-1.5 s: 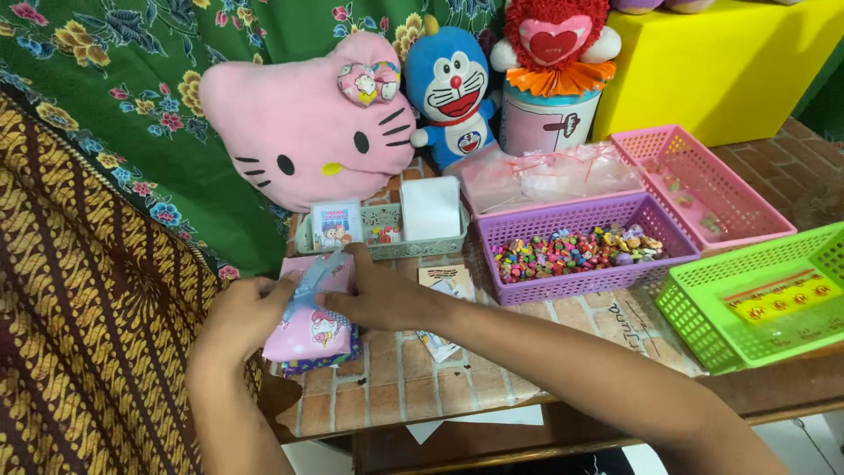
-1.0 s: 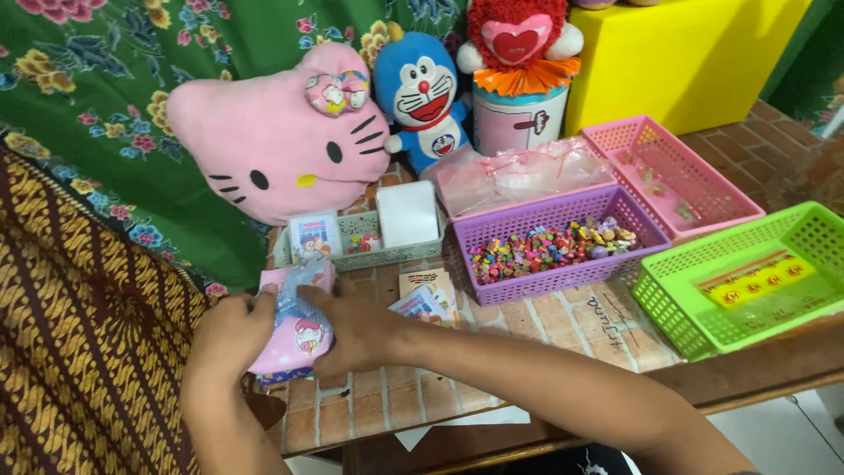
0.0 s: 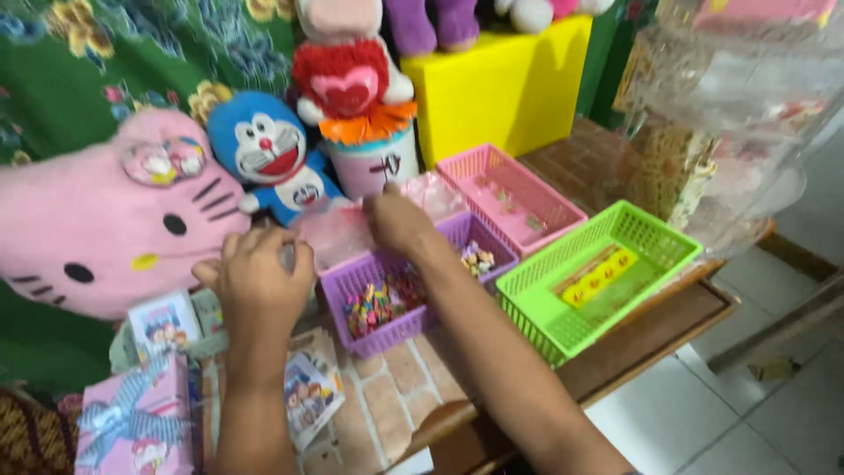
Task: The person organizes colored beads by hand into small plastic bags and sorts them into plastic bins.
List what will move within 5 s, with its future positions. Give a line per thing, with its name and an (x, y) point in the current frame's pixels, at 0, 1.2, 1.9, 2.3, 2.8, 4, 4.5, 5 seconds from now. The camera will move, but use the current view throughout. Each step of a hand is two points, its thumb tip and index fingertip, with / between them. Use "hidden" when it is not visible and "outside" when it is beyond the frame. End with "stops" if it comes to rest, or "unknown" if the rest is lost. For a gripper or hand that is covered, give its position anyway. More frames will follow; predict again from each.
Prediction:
small clear zip bag: hidden (308, 231) (307, 237) (308, 239) (310, 237) (309, 242) (304, 224) (364, 261)
left hand: (298, 244)/(292, 244) (310, 241)/(313, 240) (308, 250)/(304, 249) (328, 258)/(304, 215) (323, 249)/(304, 210) (296, 240)/(298, 246) (305, 243)/(304, 245) (387, 289)/(373, 226)
right hand: (376, 223)/(364, 212) (323, 221)/(317, 213) (324, 245)/(311, 246) (323, 236)/(320, 237) (329, 231)/(317, 231) (311, 233)/(302, 233) (321, 237)/(312, 216) (364, 266)/(359, 219)

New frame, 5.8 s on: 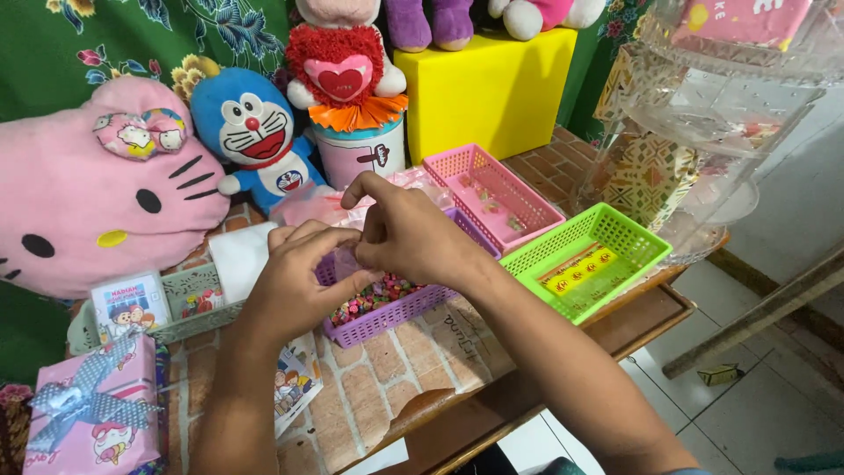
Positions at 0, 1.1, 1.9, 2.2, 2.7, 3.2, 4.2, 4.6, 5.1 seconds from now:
small clear zip bag: (346, 260) (377, 251) (379, 262) stops
small green bead: hidden hidden hidden (419, 266) (400, 242) hidden hidden hidden hidden
left hand: (373, 274)/(364, 238) (402, 266)/(388, 228) (406, 275)/(393, 245) (408, 280)/(396, 246) (411, 285)/(391, 252) (413, 281)/(388, 264) (414, 280)/(387, 267) (410, 279)/(388, 261) (410, 277)/(391, 248)
right hand: (362, 259)/(346, 215) (426, 294)/(426, 278) (426, 294)/(423, 279) (429, 267)/(418, 267) (412, 244)/(399, 239) (395, 248)/(386, 243) (386, 233)/(366, 236) (398, 234)/(371, 226) (410, 294)/(410, 279)

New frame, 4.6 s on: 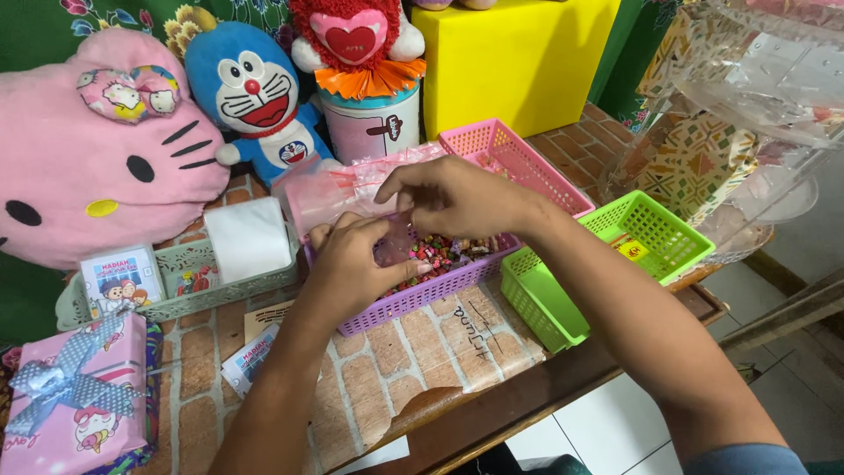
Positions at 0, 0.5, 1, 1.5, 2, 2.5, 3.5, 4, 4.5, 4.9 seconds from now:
left hand: (423, 267)/(400, 245) (423, 265)/(403, 232) (419, 265)/(403, 234) (419, 265)/(398, 236) (418, 266)/(401, 238) (416, 264)/(398, 238) (413, 264)/(395, 245) (407, 255)/(391, 243) (390, 228)/(392, 228) (383, 227)/(386, 235)
right hand: (413, 218)/(382, 208) (421, 282)/(422, 265) (432, 260)/(427, 257) (412, 237)/(398, 226) (428, 268)/(414, 260) (430, 278)/(421, 265) (413, 233)/(382, 211) (399, 259)/(409, 250) (405, 215)/(407, 219) (404, 217)/(404, 220)

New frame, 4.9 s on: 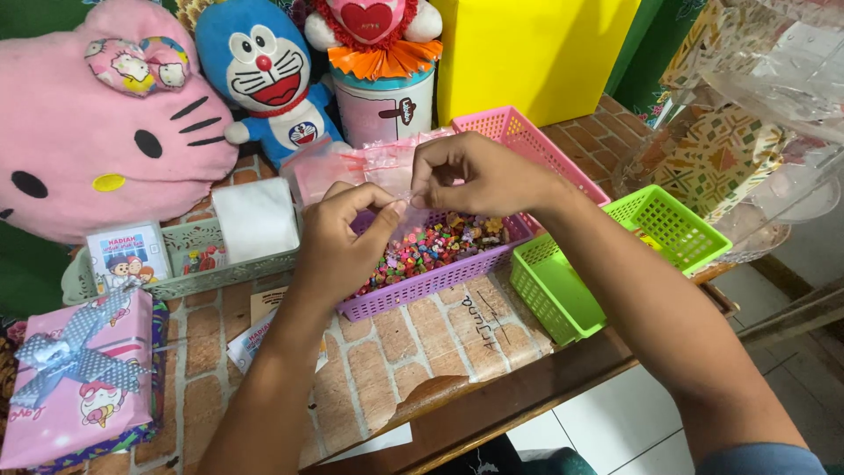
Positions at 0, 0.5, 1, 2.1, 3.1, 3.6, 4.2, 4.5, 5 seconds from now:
small clear zip bag: (410, 216) (414, 216) (417, 215) (513, 157) (503, 157) (498, 158) (493, 157) (494, 151) (496, 142)
left hand: (397, 211)/(399, 220) (406, 211)/(410, 207) (402, 209)/(402, 211) (364, 192)/(359, 172) (360, 195)/(359, 188) (364, 202)/(360, 188) (361, 201)/(361, 195) stops
right hand: (419, 202)/(419, 205) (420, 215)/(422, 211) (427, 205)/(427, 205) (504, 133)/(509, 132) (491, 136)/(503, 155) (482, 122)/(501, 165) (479, 128)/(492, 156) (490, 119)/(494, 149) (498, 137)/(501, 125)

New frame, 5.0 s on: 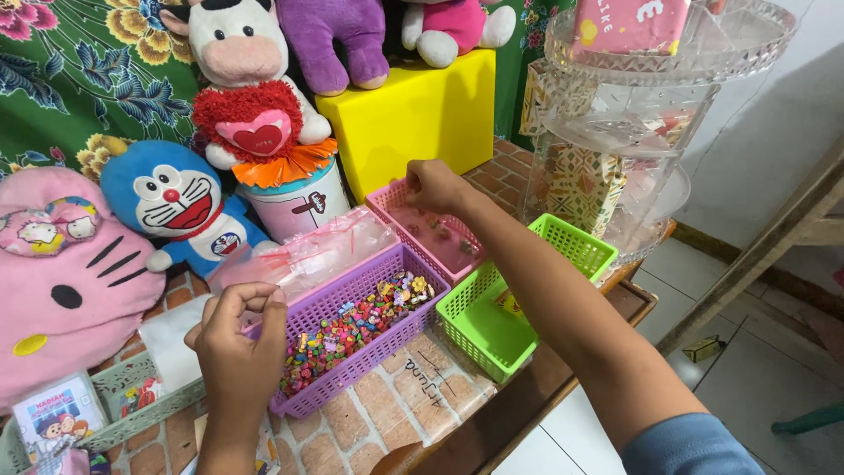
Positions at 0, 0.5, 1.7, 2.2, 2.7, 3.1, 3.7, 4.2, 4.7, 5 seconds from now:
small clear zip bag: (409, 206) (407, 212) (399, 190) (394, 204) (398, 169) (404, 190) (406, 205) (413, 219) (414, 208) hidden
left hand: (276, 301)/(276, 296) (278, 301)/(279, 303) (283, 304)/(284, 307) (391, 194)/(378, 200) (382, 173)/(378, 177) (394, 193)/(394, 200) (404, 212)/(402, 209) (422, 217)/(412, 231) (369, 231)/(364, 232) (296, 298)/(296, 299)
right hand: (410, 201)/(409, 191) (402, 206)/(404, 214) (412, 194)/(402, 170) (394, 195)/(385, 191) (416, 174)/(405, 152) (413, 180)/(411, 177) (410, 207)/(406, 193) (412, 211)/(411, 205) (400, 180)/(405, 181) (346, 268)/(338, 276)

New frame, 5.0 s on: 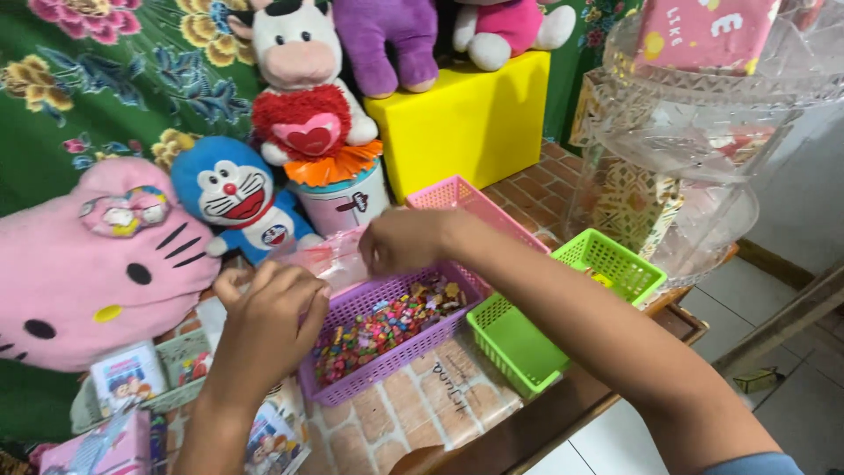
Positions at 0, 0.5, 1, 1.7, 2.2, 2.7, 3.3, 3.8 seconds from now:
small clear zip bag: hidden hidden hidden (365, 231) (313, 302) (309, 306) (310, 320) (321, 325)
left hand: (326, 293)/(326, 294) (287, 319)/(284, 312) (276, 325)/(271, 317) (280, 326)/(280, 318) (317, 329)/(300, 298) (316, 327)/(303, 330) (311, 329)/(304, 326) (318, 333)/(311, 333)
right hand: (375, 267)/(368, 273) (339, 300)/(330, 288) (319, 281)/(310, 270) (380, 235)/(359, 208) (334, 306)/(310, 292) (325, 303)/(317, 297) (321, 315)/(311, 310) (327, 322)/(318, 324)

